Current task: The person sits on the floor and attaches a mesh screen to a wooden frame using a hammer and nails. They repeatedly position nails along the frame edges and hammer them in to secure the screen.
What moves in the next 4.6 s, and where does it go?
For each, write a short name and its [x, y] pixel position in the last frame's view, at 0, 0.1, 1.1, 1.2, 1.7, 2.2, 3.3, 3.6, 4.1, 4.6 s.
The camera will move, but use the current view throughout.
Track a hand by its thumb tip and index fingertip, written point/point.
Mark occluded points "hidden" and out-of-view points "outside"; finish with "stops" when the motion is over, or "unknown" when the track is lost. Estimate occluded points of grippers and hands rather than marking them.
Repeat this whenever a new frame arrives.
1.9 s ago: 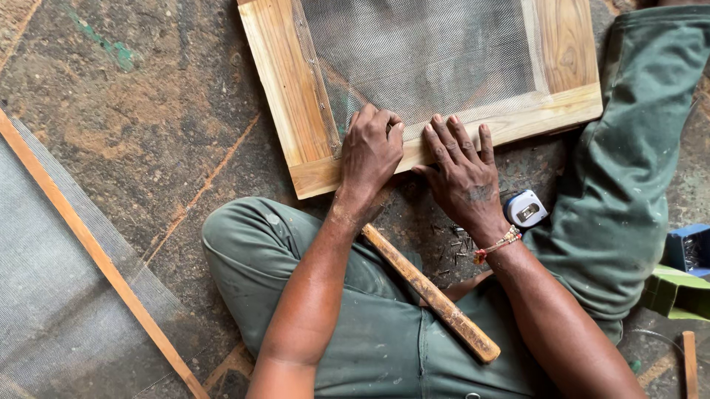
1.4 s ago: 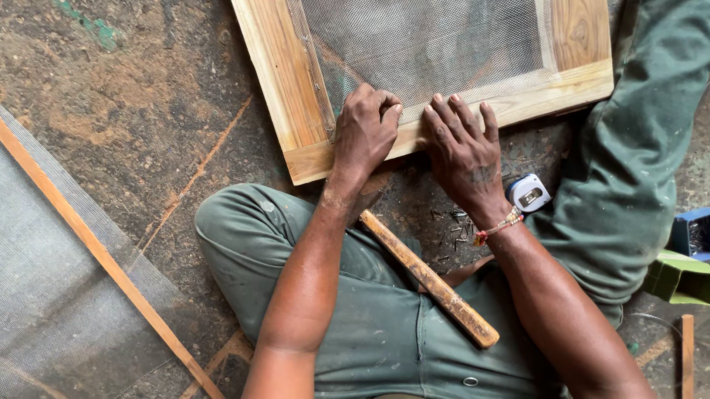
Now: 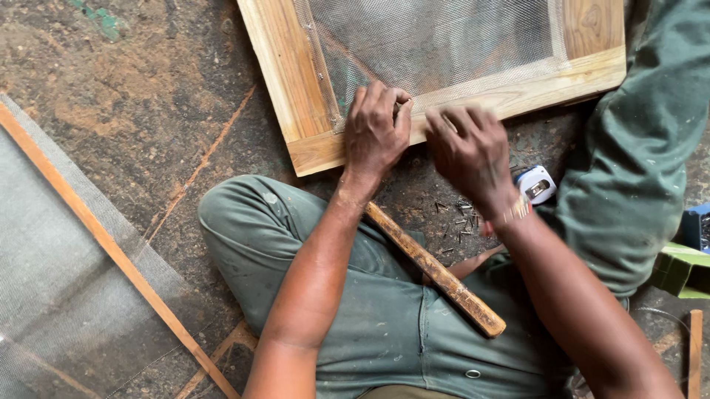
wooden-handled hammer: [419, 256] [419, 256] [450, 164] [449, 164] [450, 161] [469, 151] [466, 132] [458, 129] [464, 147] [454, 171]
left hand: [406, 103]/[401, 103] [406, 103]/[401, 102] [403, 103]/[399, 105] [405, 101]/[400, 104] [396, 101]/[398, 98] [382, 109]/[386, 76] [383, 105]/[387, 71] [384, 106]/[387, 70] [380, 102]/[387, 67] [377, 96]/[380, 62]
right hand: [423, 131]/[430, 118] [409, 199]/[423, 186] [449, 195]/[460, 150] [448, 194]/[458, 150] [451, 186]/[460, 149] [460, 179]/[471, 141] [462, 162]/[459, 115] [464, 162]/[457, 114] [463, 178]/[468, 144] [452, 192]/[455, 154]

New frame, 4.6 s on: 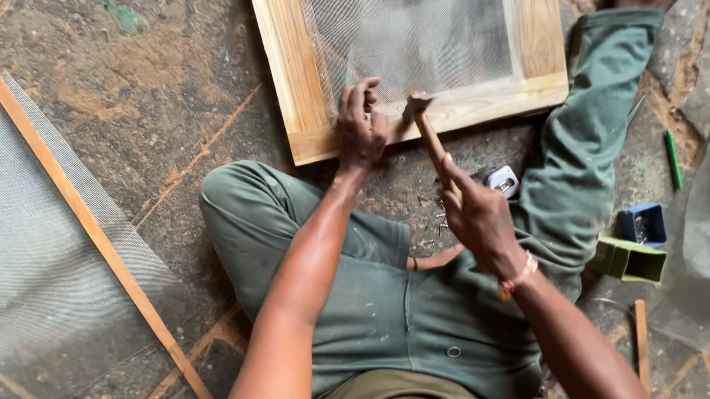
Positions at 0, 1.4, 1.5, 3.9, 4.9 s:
wooden-handled hammer: [443, 166] [440, 236] stops
wooden frame with mesh screen: [410, 44] [429, 25] [417, 49] stops
left hand: [370, 104]/[372, 74] [411, 119]/[427, 90] [413, 119]/[426, 90] outside [451, 204]/[443, 193]
right hand: [440, 189]/[443, 153] [514, 109]/[542, 80] [485, 119]/[506, 84] [475, 128]/[487, 104] [472, 126]/[483, 107]

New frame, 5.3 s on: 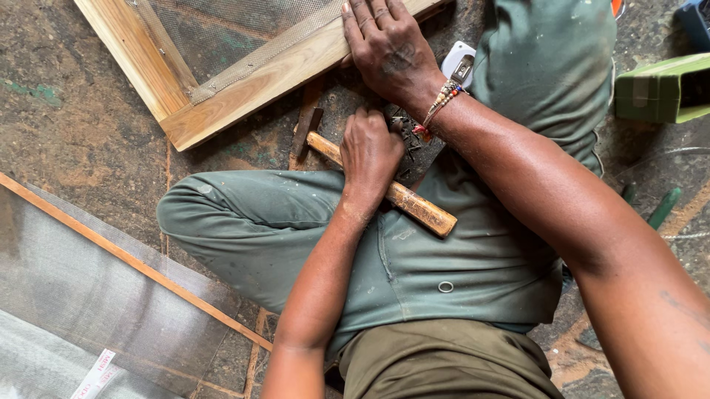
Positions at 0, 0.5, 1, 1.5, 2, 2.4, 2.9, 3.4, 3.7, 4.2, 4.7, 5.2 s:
wooden-handled hammer: [379, 182] [379, 182] [379, 182] [379, 182] [379, 182] [360, 177] [364, 127] [302, 87] [304, 84] [316, 85] [320, 89] [293, 56]
small metal nail: hidden [366, 112] [269, 36] [261, 34] [268, 37] [267, 42] [270, 39] [270, 41] [273, 40] [262, 56] hidden hidden
left hand: [391, 131]/[379, 128] [365, 114]/[358, 113] [265, 40]/[265, 39] [260, 39]/[252, 29] [266, 39]/[251, 27] [269, 43]/[250, 29] [270, 40]/[249, 25] [268, 39]/[250, 27] [275, 37]/[242, 21] [250, 71]/[230, 48] [255, 64]/[227, 41] [259, 63]/[233, 36]
right hand: [361, 35]/[354, 3] [347, 44]/[352, 8] [345, 59]/[351, 7] [310, 93]/[281, 40] [320, 86]/[282, 43] [342, 192]/[356, 166] [348, 158]/[343, 111] [312, 120]/[276, 79] [317, 117]/[283, 78] [323, 109]/[297, 72] [325, 112]/[295, 74] [309, 92]/[258, 44]

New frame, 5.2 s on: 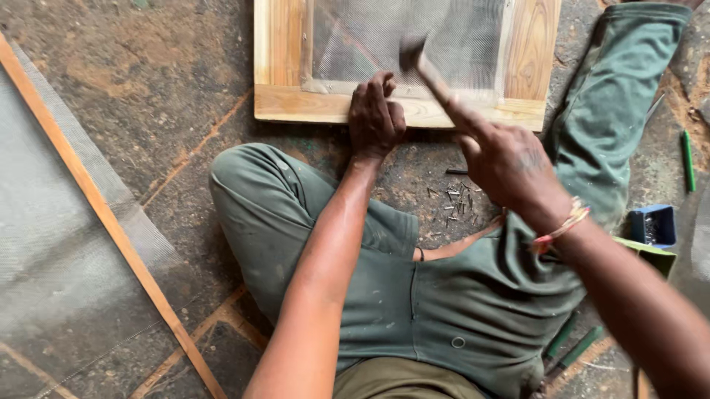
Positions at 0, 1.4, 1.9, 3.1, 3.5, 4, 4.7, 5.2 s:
wooden-handled hammer: [465, 117] [438, 202] [433, 221] [427, 223] [429, 227] [428, 226] [486, 163] [499, 165]
small metal nail: hidden hidden hidden hidden hidden hidden [438, 71] [453, 83]
left hand: [386, 103]/[389, 76] [382, 88]/[384, 64] [455, 165]/[468, 165] [444, 177]/[446, 175] [456, 172]/[460, 170] [455, 178]/[454, 171] [434, 70]/[434, 65] [445, 84]/[449, 81]
right hand: [463, 144]/[457, 97] [434, 209]/[439, 178] [419, 225]/[424, 211] [417, 231]/[415, 234] [414, 232]/[415, 224] [414, 232]/[415, 223] [479, 169]/[474, 149] [493, 164]/[485, 152]

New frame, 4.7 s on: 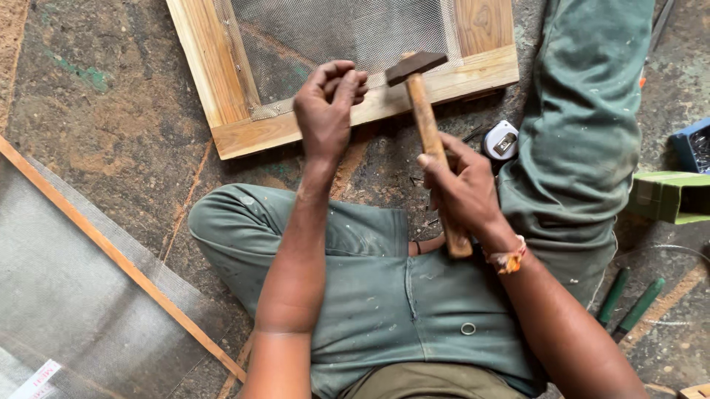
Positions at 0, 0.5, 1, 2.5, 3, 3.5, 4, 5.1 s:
wooden-handled hammer: [434, 153] [457, 148] [457, 148] [440, 130] [450, 115] [442, 128] [442, 118] [446, 121]
small metal nail: [358, 71] [398, 63] [397, 67] [395, 72] [392, 76] hidden hidden hidden
left hand: [353, 72]/[354, 65] [390, 68]/[393, 63] [389, 68]/[388, 65] [393, 73]/[380, 55] [379, 78]/[360, 44] [365, 81]/[345, 43] [362, 74]/[342, 38] [362, 68]/[346, 34]
right hand: [425, 163]/[425, 137] [445, 150]/[444, 133] [446, 152]/[446, 132] [423, 162]/[429, 119] [426, 156]/[437, 117] [425, 154]/[425, 117] [429, 149]/[423, 112] [434, 151]/[424, 110]

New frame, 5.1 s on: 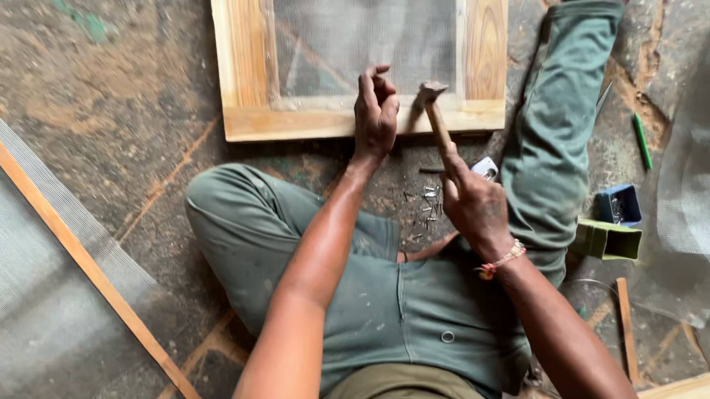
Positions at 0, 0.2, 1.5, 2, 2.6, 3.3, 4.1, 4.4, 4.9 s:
wooden-handled hammer: [449, 155] [441, 151] [383, 247] stops
wooden frame with mesh screen: [362, 42] [362, 42] [344, 45] [331, 39] [340, 43] stops
left hand: [390, 96]/[384, 64] [385, 98]/[384, 72] [381, 157]/[376, 145] [407, 191]/[409, 191] [417, 191]/[414, 190] [418, 193]/[424, 187] [396, 112]/[399, 107] [392, 115]/[396, 109] [398, 114]/[398, 100]
right hand: [448, 175]/[452, 136] [441, 173]/[447, 140] [462, 132]/[473, 129] [448, 136]/[450, 127] [449, 130]/[462, 115] [410, 131]/[406, 119] [412, 126]/[413, 117] stops

